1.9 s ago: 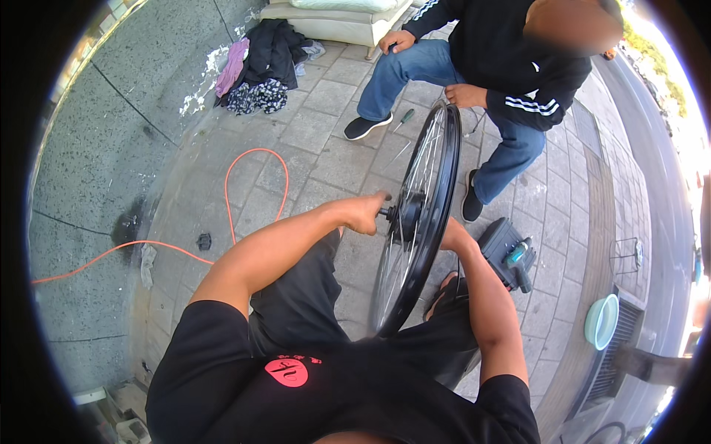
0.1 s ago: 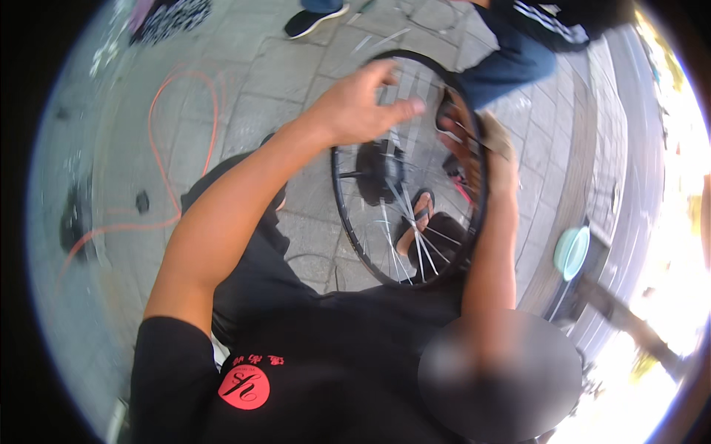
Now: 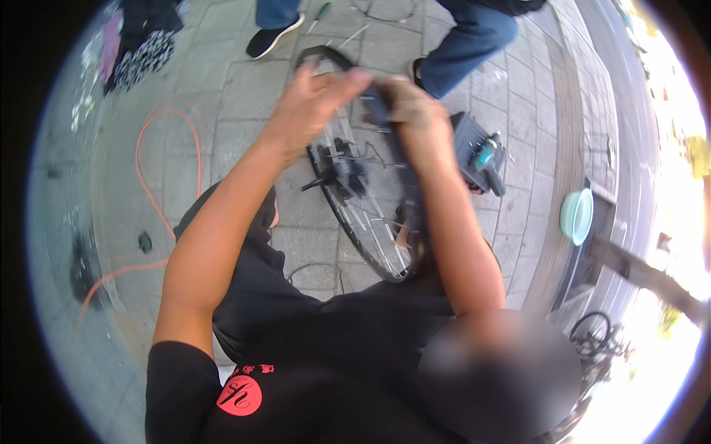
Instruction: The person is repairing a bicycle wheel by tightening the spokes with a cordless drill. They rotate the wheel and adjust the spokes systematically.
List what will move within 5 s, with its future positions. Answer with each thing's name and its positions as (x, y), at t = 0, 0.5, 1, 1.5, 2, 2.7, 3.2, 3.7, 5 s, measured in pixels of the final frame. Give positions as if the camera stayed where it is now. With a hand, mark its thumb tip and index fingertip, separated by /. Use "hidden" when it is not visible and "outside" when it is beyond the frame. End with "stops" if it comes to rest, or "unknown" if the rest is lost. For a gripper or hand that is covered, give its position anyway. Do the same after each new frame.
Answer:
black spoked bicycle wheel with hub motor: (361, 172) (314, 173) (298, 174) (318, 181) (317, 243) (284, 271) (284, 271) (303, 234) (310, 189)
teal and black cordless drill: (485, 158) (489, 156) (484, 160) (540, 183) (465, 300) (389, 286) (415, 273) (506, 214) (504, 212)
left hand: (355, 77)/(339, 69) (267, 70)/(268, 74) (235, 72)/(249, 67) (274, 97)/(274, 94) (272, 181)/(230, 131) (272, 247)/(304, 230) (266, 220)/(271, 194) (243, 183)/(205, 155) (257, 77)/(238, 52)
right hand: (385, 88)/(378, 85) (482, 172)/(488, 165) (482, 178)/(494, 163) (532, 194)/(537, 184) (419, 316)/(422, 291) (348, 298)/(352, 299) (374, 293)/(373, 275) (476, 234)/(466, 212) (480, 226)/(472, 205)

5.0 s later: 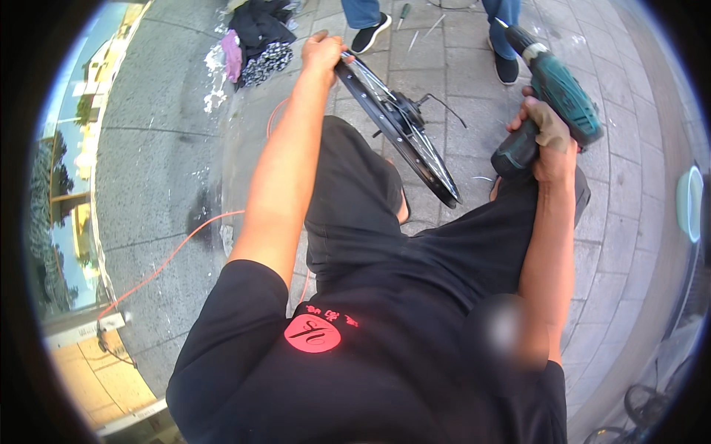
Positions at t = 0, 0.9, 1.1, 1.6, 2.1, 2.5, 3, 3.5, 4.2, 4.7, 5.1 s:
black spoked bicycle wheel with hub motor: (400, 124) (384, 108) (395, 118) (417, 134) (411, 140) (424, 132) (481, 146) (485, 149) (482, 141) stops
teal and black cordless drill: (558, 94) (543, 96) (548, 98) (553, 106) (530, 216) (521, 208) (607, 268) (603, 279) (575, 251) (573, 243) (582, 235)
left hand: (340, 41)/(327, 33) (379, 88)/(372, 83) (364, 72)/(366, 73) (419, 97)/(416, 94) (412, 126)/(420, 97) (463, 153)/(460, 133) (540, 184)/(544, 175) (539, 185)/(546, 176) (520, 171)/(525, 164) stops
right hand: (528, 100)/(522, 91) (515, 99)/(512, 90) (520, 102)/(514, 92) (524, 121)/(519, 106) (496, 240)/(496, 208) (486, 230)/(493, 206) (571, 274)/(579, 253) (586, 283)/(591, 281) (578, 261)/(584, 230) (580, 252)/(584, 220) (599, 244)/(596, 205)

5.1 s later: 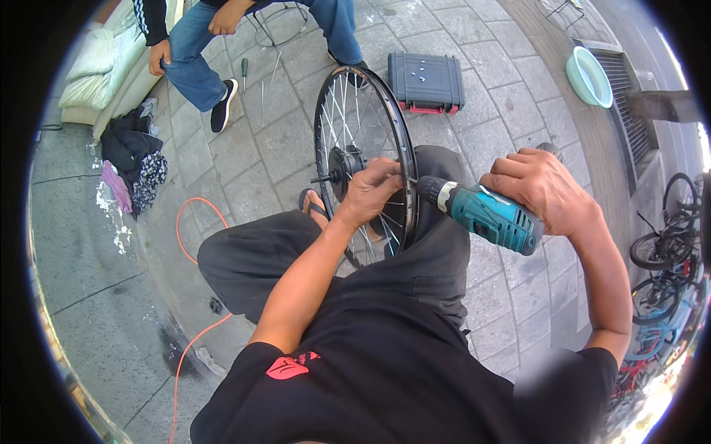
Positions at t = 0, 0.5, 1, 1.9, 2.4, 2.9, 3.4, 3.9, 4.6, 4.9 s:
black spoked bicycle wheel with hub motor: (358, 169) (356, 168) (356, 167) (349, 174) (348, 174) (348, 174) (347, 174) (345, 176) (350, 169) (344, 174)
teal and black cordless drill: (489, 215) (487, 206) (489, 205) (515, 192) (512, 198) (515, 197) (518, 197) (509, 200) (481, 221) (463, 255)
left hand: (404, 182)/(406, 175) (405, 182)/(407, 173) (407, 180)/(409, 171) (420, 176)/(423, 172) (420, 178)/(423, 172) (421, 177)/(424, 173) (420, 177)/(423, 172) (415, 177)/(417, 170) (397, 149)/(394, 136) (386, 166)/(388, 155)
right hand: (510, 211)/(489, 182) (502, 181)/(490, 168) (501, 182)/(489, 167) (516, 183)/(507, 168) (516, 190)/(505, 174) (519, 197)/(507, 178) (523, 200)/(509, 182) (519, 205)/(500, 181) (505, 224)/(484, 194) (491, 250)/(474, 220)

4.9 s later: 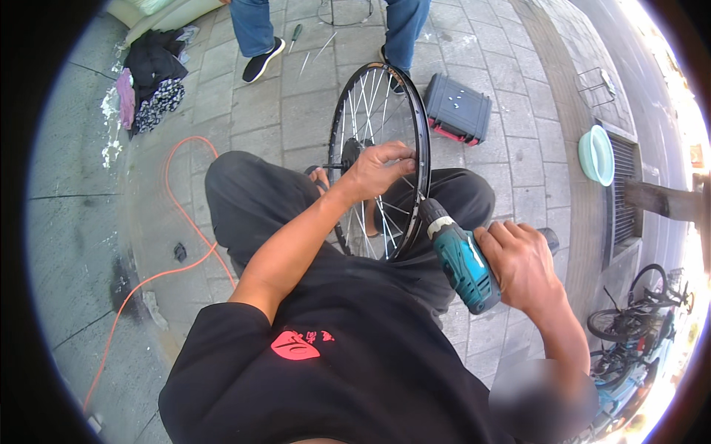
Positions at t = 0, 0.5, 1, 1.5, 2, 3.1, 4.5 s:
teal and black cordless drill: (463, 262) (466, 276) (467, 267) (468, 266) (481, 232) (522, 240) (526, 242)
left hand: (413, 168)/(416, 160) (402, 199)/(404, 192) (403, 199)/(406, 192) (404, 199)/(408, 191) (402, 195)/(405, 189) (426, 193)/(433, 192) (429, 193)/(435, 194)
right hand: (487, 264)/(481, 235) (472, 287)/(473, 256) (477, 272)/(476, 243) (483, 261)/(481, 237) (487, 260)/(492, 239) (514, 261)/(512, 250) (514, 261)/(512, 250)

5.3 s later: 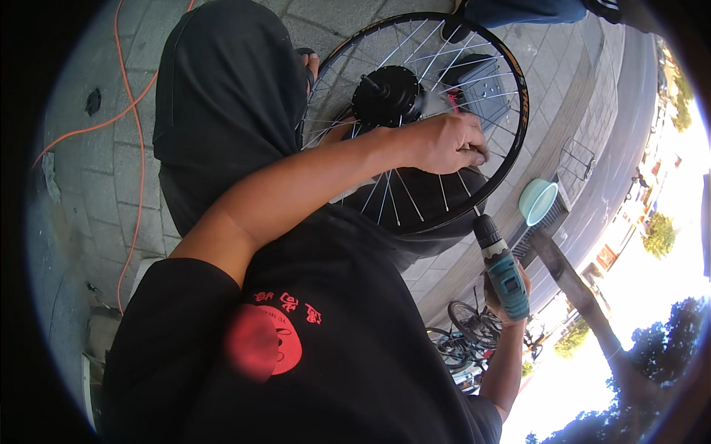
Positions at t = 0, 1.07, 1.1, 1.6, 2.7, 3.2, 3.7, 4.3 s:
teal and black cordless drill: (504, 275) (427, 285) (429, 284) (432, 276) (456, 283) (467, 291) (480, 292) (484, 287)
left hand: (477, 165)/(481, 160) (404, 177)/(415, 172) (405, 175)/(416, 170) (398, 163)/(413, 161) (407, 176)/(420, 172) (428, 199)/(436, 197) (427, 192)/(433, 193) (428, 198)/(434, 196)
right hand: (487, 277)/(491, 274) (423, 290)/(441, 272) (424, 290)/(442, 271) (434, 283)/(450, 264) (475, 286)/(483, 272) (482, 287)/(488, 274) (482, 286)/(489, 274) (500, 279)/(505, 260)

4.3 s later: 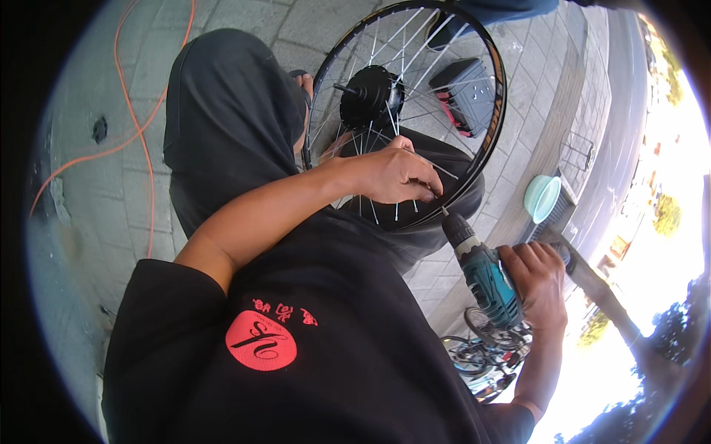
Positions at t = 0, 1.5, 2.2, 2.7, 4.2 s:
black spoked bicycle wheel with hub motor: (391, 107) (405, 111) (408, 114) (402, 110) (389, 107)
teal and black cordless drill: (487, 279) (441, 254) (449, 259) (472, 268) (499, 272)
left hand: (424, 199)/(430, 197) (398, 172)/(408, 164) (404, 177)/(415, 174) (412, 178)/(423, 179) (425, 186)/(437, 188)
right hand: (502, 269)/(504, 250) (417, 267)/(416, 254) (423, 272)/(421, 258) (441, 279)/(440, 275) (471, 279)/(469, 280)

